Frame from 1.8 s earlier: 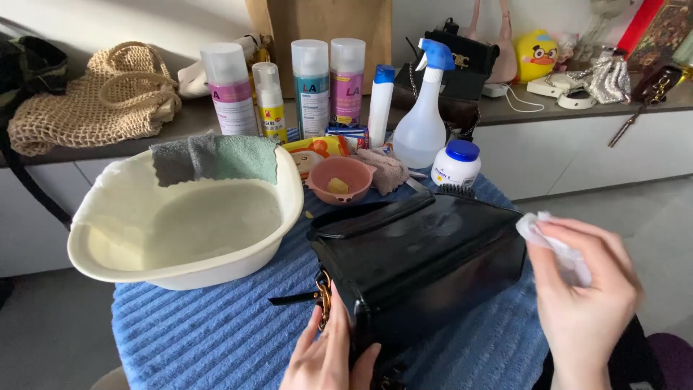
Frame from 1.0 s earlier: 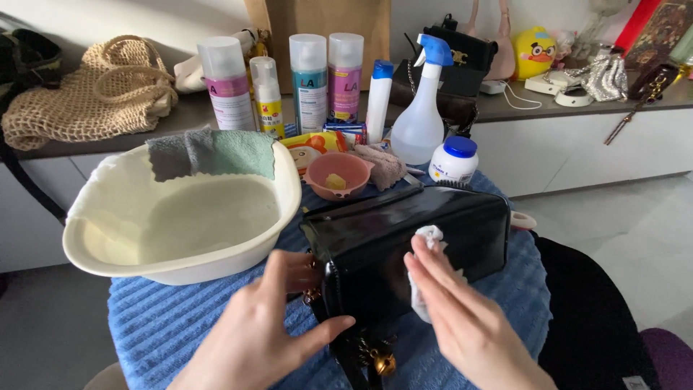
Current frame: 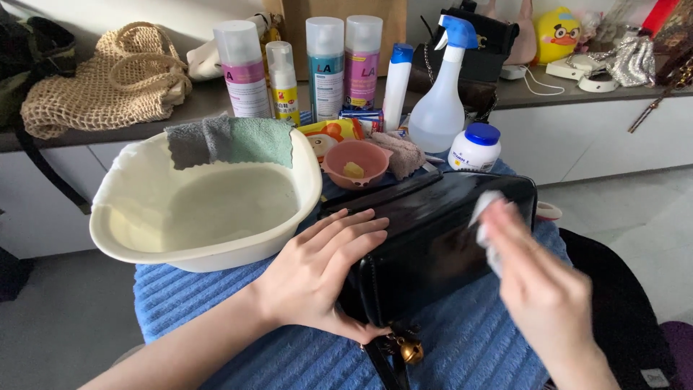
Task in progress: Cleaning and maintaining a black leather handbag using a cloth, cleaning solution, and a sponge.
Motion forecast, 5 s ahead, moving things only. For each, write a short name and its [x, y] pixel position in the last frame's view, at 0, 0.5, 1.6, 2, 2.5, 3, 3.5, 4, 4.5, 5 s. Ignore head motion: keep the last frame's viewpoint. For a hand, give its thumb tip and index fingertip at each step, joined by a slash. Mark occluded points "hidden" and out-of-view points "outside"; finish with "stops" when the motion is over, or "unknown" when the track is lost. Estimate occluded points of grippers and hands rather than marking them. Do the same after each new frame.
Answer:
black leather handbag with shoulder strap: [431, 243] [427, 238] [425, 239] [426, 234] [426, 241] [423, 240] [425, 235] [423, 233] [423, 230] [421, 225]
white cleaning wipe: [489, 225] [369, 287] [426, 261] [449, 232] [517, 204] [486, 213] [387, 278] [397, 277] [379, 250] [515, 210]
left hand: [388, 343]/[383, 236] [379, 330]/[368, 224] [378, 332]/[366, 224] [382, 331]/[369, 228] [384, 334]/[377, 234] [384, 335]/[377, 235] [381, 333]/[374, 234] [379, 332]/[371, 226] [374, 325]/[362, 217] [375, 313]/[354, 198]
right hand: [505, 244]/[493, 220] [395, 352]/[377, 303] [444, 289]/[432, 280] [464, 258]/[460, 242] [533, 191]/[520, 172] [509, 214]/[495, 192] [413, 320]/[393, 297] [426, 332]/[403, 312] [401, 303]/[381, 283] [531, 218]/[517, 206]

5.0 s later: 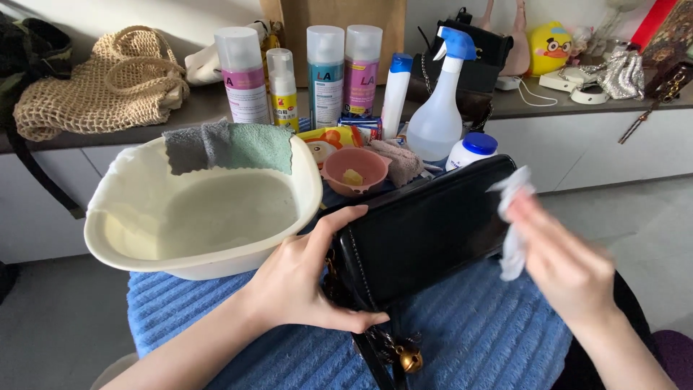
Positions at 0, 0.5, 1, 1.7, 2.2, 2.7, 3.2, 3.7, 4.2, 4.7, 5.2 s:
black leather handbag with shoulder strap: [422, 233] [427, 238] [446, 243] [459, 244] [499, 240] [522, 244] [478, 219] [477, 223] [480, 224] [476, 219] [467, 220]
white cleaning wipe: [513, 219] [426, 282] [490, 291] [559, 343] [576, 334] [574, 350] [561, 324] [554, 308] [603, 298] [587, 279] [560, 260]
left hand: [377, 321]/[356, 205] [379, 327]/[358, 207] [466, 328]/[449, 181] [417, 289]/[386, 228] [421, 290]/[414, 206] [429, 232]/[434, 169] [611, 143]/[550, 125] [519, 168]/[541, 117] [410, 232]/[380, 174] [367, 242]/[374, 197] [364, 231]/[378, 186]
right hand: [528, 227]/[515, 215] [451, 315]/[429, 296] [497, 274]/[485, 248] [517, 262]/[549, 226] [579, 227]/[618, 203] [616, 237]/[652, 205] [581, 219]/[581, 203] [548, 244]/[539, 232] [593, 234]/[577, 238] [557, 215]/[553, 199] [545, 184]/[530, 189]

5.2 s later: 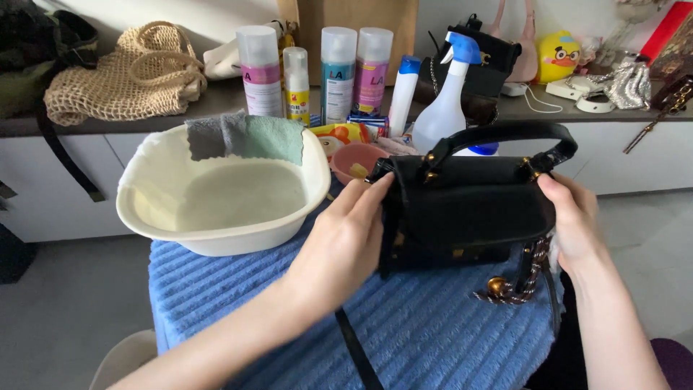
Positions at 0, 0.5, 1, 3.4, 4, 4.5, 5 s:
black leather handbag with shoulder strap: [468, 208] [434, 224] [417, 225] [428, 226] [422, 225] [419, 213] [406, 213]
white cleaning wipe: [554, 251] [539, 246] [457, 262] [339, 322] [355, 271] [352, 258] [369, 273]
left hand: [374, 210]/[388, 170] [331, 258]/[338, 218] [290, 277]/[302, 256] unknown
right hand: [543, 180]/[529, 184] [512, 181]/[504, 174] [489, 263]/[486, 254] [347, 286]/[327, 320] [360, 255]/[334, 251] [347, 224]/[331, 243] [358, 233]/[360, 292]

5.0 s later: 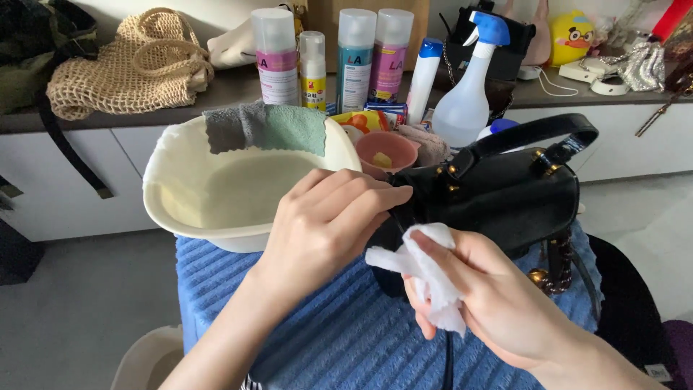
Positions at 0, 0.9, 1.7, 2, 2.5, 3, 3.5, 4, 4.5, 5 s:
black leather handbag with shoulder strap: [482, 211] [468, 210] [480, 207] [472, 211] [467, 209] [480, 202] [471, 209] [475, 200] [485, 200] [479, 206]
white cleaning wipe: [431, 276] [455, 283] [478, 299] [477, 291] [463, 289] [468, 285] [488, 215] [468, 264] [451, 294] [451, 308]
left hand: [390, 202]/[402, 194] [349, 189]/[367, 171] [428, 219]/[440, 207] [403, 179]/[413, 180] [353, 154]/[370, 157] [414, 221]/[439, 206] [420, 223]/[427, 218] [406, 209]/[417, 218] [436, 262]/[428, 238] [393, 217]/[402, 218]
right hand: [416, 232]/[421, 297] [449, 250]/[427, 276] [483, 284]/[462, 256] [487, 271]/[459, 249] [479, 272]/[441, 258] [466, 269]/[443, 278] [490, 249]/[486, 178] [534, 242]/[471, 233] [450, 280]/[420, 240] [450, 296]/[419, 312]

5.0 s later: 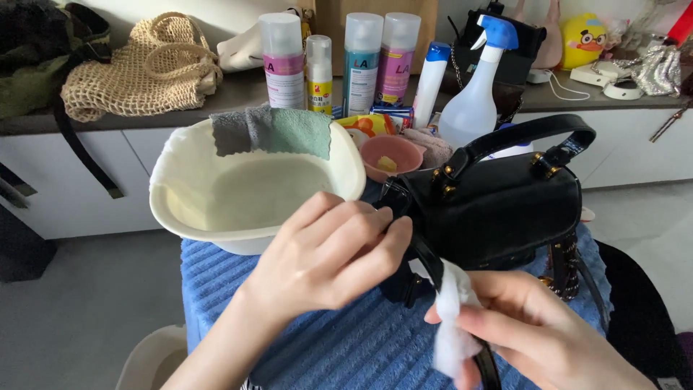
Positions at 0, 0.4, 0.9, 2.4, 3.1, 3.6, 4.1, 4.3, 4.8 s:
black leather handbag with shoulder strap: [482, 214] [487, 213] [487, 216] [483, 218] [473, 221] [479, 213] [480, 230] [474, 224] [481, 201]
white cleaning wipe: [455, 316] [457, 288] [470, 308] [453, 338] [540, 328] [605, 296] [500, 196] [466, 179] [440, 257]
left hand: [395, 224]/[404, 225] [418, 263]/[423, 254] [404, 225]/[411, 232] [382, 290]/[352, 275] [213, 274]/[219, 269] [286, 307]/[279, 244] [467, 142]/[425, 191] [394, 55]/[342, 113] [210, 162]/[201, 229]
right hand: [453, 304]/[422, 319] [457, 267]/[418, 268] [455, 283]/[464, 339] [435, 314]/[466, 376] [545, 321]/outside [615, 286]/[631, 362] [486, 157]/[489, 231] [451, 151]/[448, 211] [436, 239]/[442, 311]

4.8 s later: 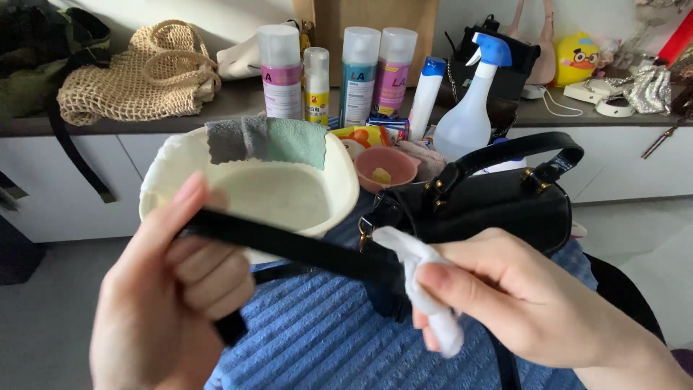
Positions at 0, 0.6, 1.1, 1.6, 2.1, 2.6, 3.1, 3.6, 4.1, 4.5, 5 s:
black leather handbag with shoulder strap: [471, 225] [460, 242] [466, 239] [470, 241] [499, 277] [486, 247] [480, 262] [473, 248] [480, 258] [477, 254] [469, 251]
white cleaning wipe: [428, 284] [471, 261] [449, 223] [561, 374] [524, 273] [469, 274] [468, 252] [459, 247] [455, 242] [447, 263] [446, 271]
left hand: [196, 181]/[184, 250] [155, 285]/[226, 312] [438, 334]/[414, 309] [397, 343]/[342, 361] [453, 293]/[420, 253] [459, 299]/[461, 206] [449, 254]/[476, 169] [442, 221]/[459, 178] [446, 223]/[461, 188] [424, 207]/[421, 208] [398, 195]/[405, 194]
right hand: [424, 266]/[430, 339] [467, 242]/[452, 289] [445, 199]/[484, 254] [545, 365]/[532, 338] [550, 303]/[502, 247] [469, 264]/[441, 226] [478, 253]/[459, 206] [455, 225]/[438, 219] [459, 210]/[444, 213] [461, 260]/[422, 246] [459, 272]/[409, 250]

